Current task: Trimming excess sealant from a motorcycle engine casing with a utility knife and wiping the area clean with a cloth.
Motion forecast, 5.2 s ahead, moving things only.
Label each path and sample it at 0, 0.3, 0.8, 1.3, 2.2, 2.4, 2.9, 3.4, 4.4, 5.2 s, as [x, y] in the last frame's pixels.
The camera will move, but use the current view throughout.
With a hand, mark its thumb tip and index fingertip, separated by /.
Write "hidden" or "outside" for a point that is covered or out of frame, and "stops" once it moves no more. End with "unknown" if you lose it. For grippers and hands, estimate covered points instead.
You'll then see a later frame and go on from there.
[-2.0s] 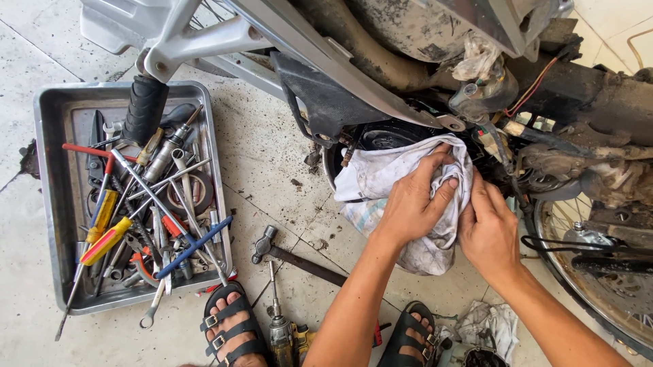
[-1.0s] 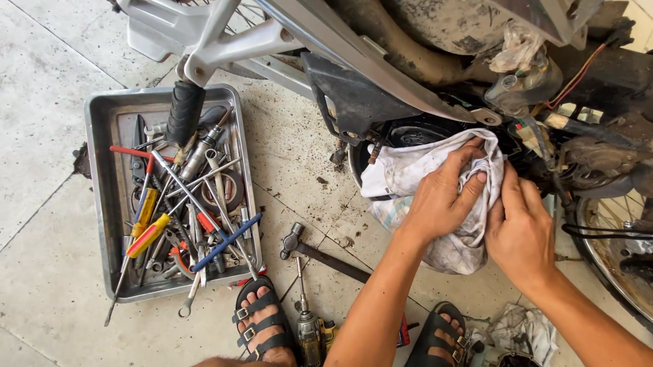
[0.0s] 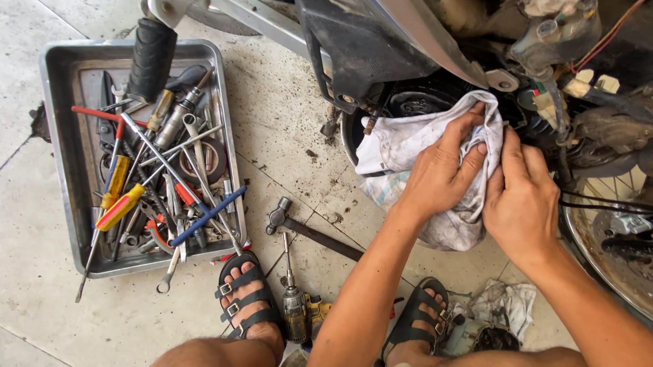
left hand: [483, 152]/[475, 114] [482, 151]/[475, 116] [478, 149]/[475, 113] [478, 145]/[479, 118] [478, 147]/[474, 107] [480, 147]/[476, 114] [482, 147]/[475, 116] [483, 144]/[484, 128] [481, 148]/[475, 131] [479, 151]/[472, 133]

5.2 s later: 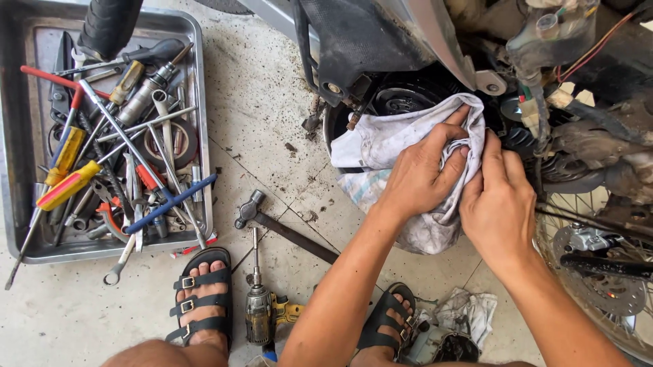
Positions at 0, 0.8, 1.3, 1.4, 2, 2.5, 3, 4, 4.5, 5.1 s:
stained white cloth: [392, 158] [395, 160] [392, 159] [392, 160] [386, 159] [385, 157] [386, 159] [426, 187] [392, 161] [417, 143]
red utility knife: hidden hidden hidden hidden hidden [484, 131] [486, 135] [481, 204] [541, 218] [552, 233]
left hand: [463, 156]/[458, 138] [467, 157]/[464, 138] [469, 159]/[464, 139] [468, 159]/[463, 139] [464, 158]/[461, 138] [460, 156]/[458, 131] [460, 156]/[459, 126] [417, 158]/[422, 132] [459, 146]/[447, 104] [504, 132]/[490, 113]
right hand: [481, 171]/[491, 131] [483, 174]/[491, 135] [485, 169]/[495, 130] [484, 167]/[494, 128] [484, 164]/[492, 126] [480, 166]/[492, 124] [483, 167]/[497, 126] [473, 212]/[469, 170] [551, 248]/[545, 207] [560, 258]/[555, 220]

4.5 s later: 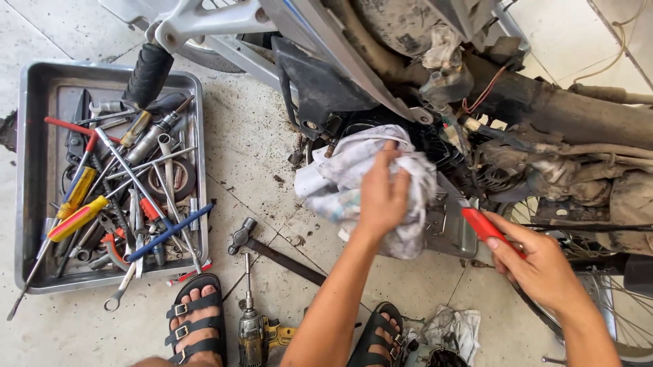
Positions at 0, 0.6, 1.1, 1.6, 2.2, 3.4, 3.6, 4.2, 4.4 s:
stained white cloth: [357, 183] [376, 169] [379, 171] [379, 172] [374, 178] [371, 175] [369, 174] [375, 178] [377, 175]
red utility knife: [482, 223] [494, 237] [497, 231] [504, 235] [501, 232] [499, 234] [500, 238] stops
left hand: [406, 168]/[393, 138] [439, 156]/[428, 143] [431, 153]/[424, 145] [438, 166]/[428, 157] [427, 161]/[424, 151] [439, 162]/[429, 154] [439, 159]/[429, 156] [446, 174]/[436, 165] [441, 172]/[430, 157]
right hand: [492, 247]/[484, 214] [503, 257]/[496, 226] [509, 249]/[502, 221] [515, 253]/[507, 225] [516, 252]/[506, 225] [511, 252]/[499, 227] [511, 257]/[499, 231] [510, 257]/[494, 233] [509, 257]/[493, 235]

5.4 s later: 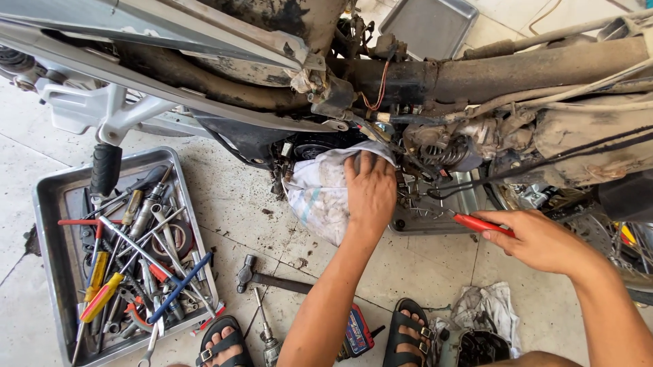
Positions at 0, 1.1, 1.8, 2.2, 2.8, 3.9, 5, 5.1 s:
stained white cloth: [329, 192] [328, 196] [348, 218] [319, 225] [282, 211] [286, 206] stops
red utility knife: [473, 222] [476, 225] [418, 221] [409, 209] [394, 172] [368, 172] [365, 169] [365, 167]
left hand: [388, 176]/[380, 163] [394, 189]/[388, 185] [349, 208]/[351, 187] [301, 189]/[300, 184] [333, 189]/[325, 176] [336, 175]/[331, 161] stops
right hand: [484, 240]/[467, 223] [492, 240]/[473, 224] [438, 234]/[414, 212] [427, 223]/[409, 198] [399, 197]/[400, 174] [377, 189]/[369, 160] stops

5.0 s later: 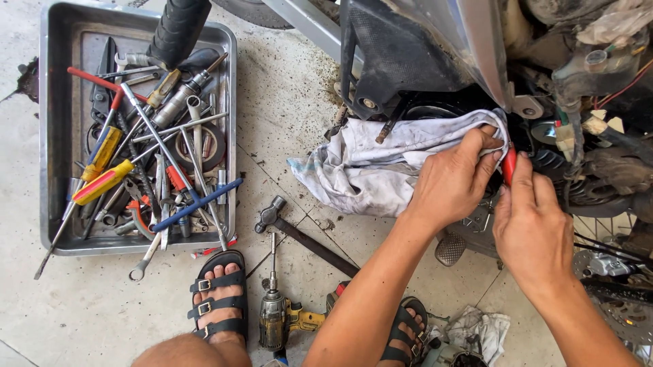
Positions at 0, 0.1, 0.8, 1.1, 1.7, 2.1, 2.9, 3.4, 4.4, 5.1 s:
red utility knife: [509, 163] [511, 161] [509, 164] [511, 166] [512, 162] [512, 161] [527, 176] [509, 173] [507, 155] [507, 155]
left hand: [494, 157]/[488, 133] [494, 157]/[489, 132] [494, 157]/[492, 130] [494, 161]/[493, 133] [492, 162]/[493, 132] [493, 161]/[492, 133] [484, 166]/[479, 146] [485, 166]/[480, 154] [485, 164]/[484, 151] [486, 166]/[483, 157]
right hand: [509, 190]/[526, 154] [510, 191]/[527, 155] [503, 194]/[526, 157] [507, 193]/[527, 157] [504, 190]/[529, 152] [508, 186]/[529, 150] [524, 199]/[540, 183] [515, 196]/[530, 181] [505, 176]/[514, 139] [503, 180]/[519, 144]

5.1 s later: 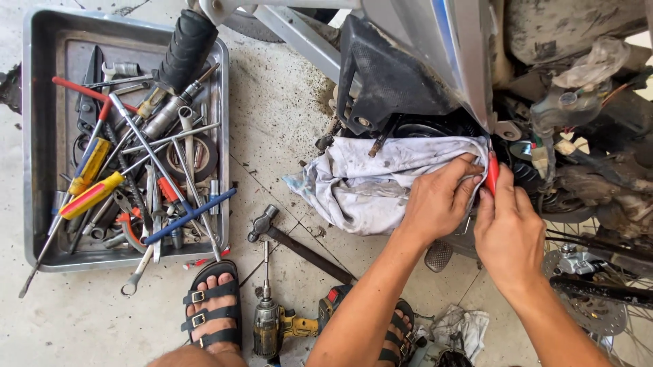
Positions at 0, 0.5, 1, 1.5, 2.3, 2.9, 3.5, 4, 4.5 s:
red utility knife: [493, 171] [491, 167] [488, 164] [489, 165] [487, 163] [492, 167] [490, 163] [489, 158] [489, 157]
left hand: [475, 181]/[472, 172] [471, 176]/[472, 161] [468, 175]/[471, 161] [468, 177]/[470, 161] [467, 173]/[469, 159] [470, 176]/[472, 162] stops
right hand: [488, 194]/[504, 162] [488, 191]/[501, 157] [486, 189]/[502, 156] [482, 189]/[502, 156] [477, 185]/[501, 156] [483, 189]/[506, 161] [484, 187]/[505, 157] [485, 181]/[500, 151] [490, 179]/[500, 145]

